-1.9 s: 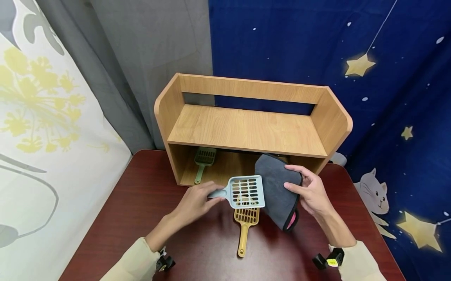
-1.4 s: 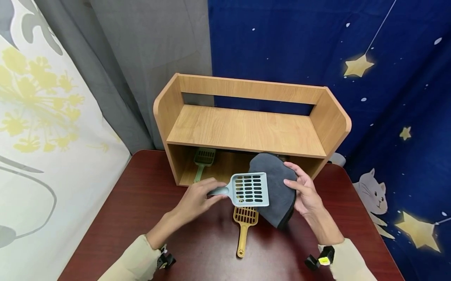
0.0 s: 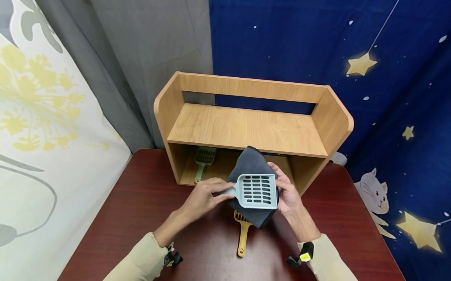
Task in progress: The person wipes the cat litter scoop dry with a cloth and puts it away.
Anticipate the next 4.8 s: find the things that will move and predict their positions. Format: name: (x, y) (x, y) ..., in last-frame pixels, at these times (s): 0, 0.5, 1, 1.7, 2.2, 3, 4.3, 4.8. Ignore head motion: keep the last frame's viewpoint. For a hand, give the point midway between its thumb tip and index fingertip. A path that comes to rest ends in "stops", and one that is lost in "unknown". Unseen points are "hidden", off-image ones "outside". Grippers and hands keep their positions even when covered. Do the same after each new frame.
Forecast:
light blue litter scoop: (251, 191) (241, 189) (234, 183) (237, 180) (236, 176) (237, 172) (231, 171) (230, 170)
dark grey cloth with pink lining: (254, 186) (274, 185) (279, 192) (265, 192) (254, 193) (250, 194) (278, 193) (288, 193)
left hand: (229, 192) (220, 191) (214, 187) (221, 184) (225, 183) (227, 182) (216, 180) (217, 178)
right hand: (265, 173) (283, 172) (286, 180) (257, 194) (243, 193) (236, 196) (282, 185) (294, 184)

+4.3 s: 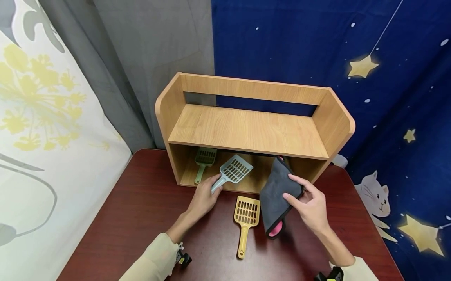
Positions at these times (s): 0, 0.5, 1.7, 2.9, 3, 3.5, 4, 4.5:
light blue litter scoop: (232, 173) (230, 171) (229, 163) stops
dark grey cloth with pink lining: (279, 194) (289, 194) (290, 191) (291, 196) stops
left hand: (217, 181) (218, 179) (226, 176) (230, 196) (232, 201) (241, 215) (243, 218) (237, 218)
right hand: (283, 187) (295, 185) (297, 181) (298, 185) stops

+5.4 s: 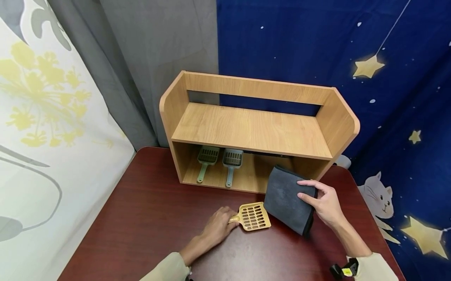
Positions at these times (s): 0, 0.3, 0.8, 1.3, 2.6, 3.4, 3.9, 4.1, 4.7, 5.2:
yellow litter scoop: (248, 218) (246, 218) (245, 215) (251, 215) (256, 213) (249, 204) (249, 197) (250, 195) (248, 194) (254, 195)
dark grey cloth with pink lining: (290, 200) (290, 198) (288, 193) (269, 195) (260, 191) (279, 197) (275, 188) (271, 190) (275, 189) (267, 190)
left hand: (234, 221) (231, 218) (229, 214) (234, 214) (240, 212) (233, 204) (230, 198) (231, 197) (229, 196) (235, 196)
right hand: (294, 189) (294, 188) (291, 186) (270, 189) (260, 187) (278, 185) (279, 180) (277, 179) (283, 177) (277, 178)

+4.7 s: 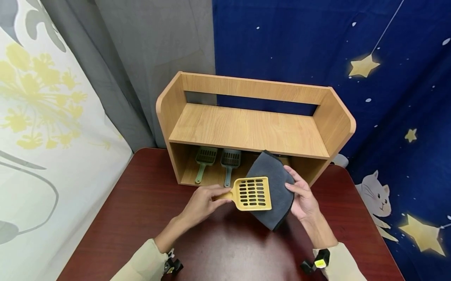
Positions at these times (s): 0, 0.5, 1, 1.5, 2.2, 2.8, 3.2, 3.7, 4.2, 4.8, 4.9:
yellow litter scoop: (246, 194) (252, 195) (247, 195) (239, 195) (242, 201) (237, 200) (243, 199) (237, 198) (244, 196) (240, 191) (239, 189)
dark grey cloth with pink lining: (273, 189) (265, 190) (270, 191) (278, 191) (264, 200) (259, 200) (264, 200) (260, 198) (267, 199) (277, 193) (279, 192)
right hand: (280, 176) (275, 178) (277, 178) (287, 176) (255, 187) (242, 189) (250, 187) (241, 187) (256, 185) (279, 182) (280, 182)

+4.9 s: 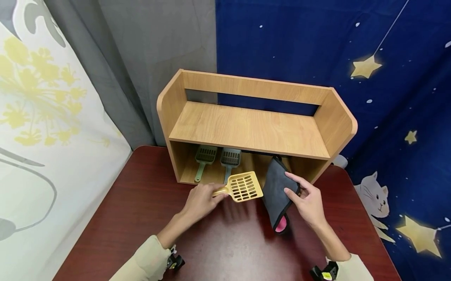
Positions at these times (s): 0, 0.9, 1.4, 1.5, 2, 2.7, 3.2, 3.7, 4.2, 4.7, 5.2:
yellow litter scoop: (239, 188) (241, 177) (243, 183) (243, 183) (243, 175) (248, 174) (252, 172) (252, 169) (254, 166) stops
dark grey cloth with pink lining: (279, 192) (258, 195) (265, 194) (264, 194) (252, 200) (278, 198) (302, 205) (321, 205) (319, 207) (309, 207) (286, 211)
left hand: (223, 191) (234, 185) (230, 188) (230, 188) (231, 185) (233, 183) (239, 182) (245, 182) (249, 181) (251, 179) (249, 176)
right hand: (280, 182) (246, 196) (268, 185) (265, 187) (246, 196) (285, 188) (311, 197) (332, 200) (328, 201) (311, 203) (278, 212)

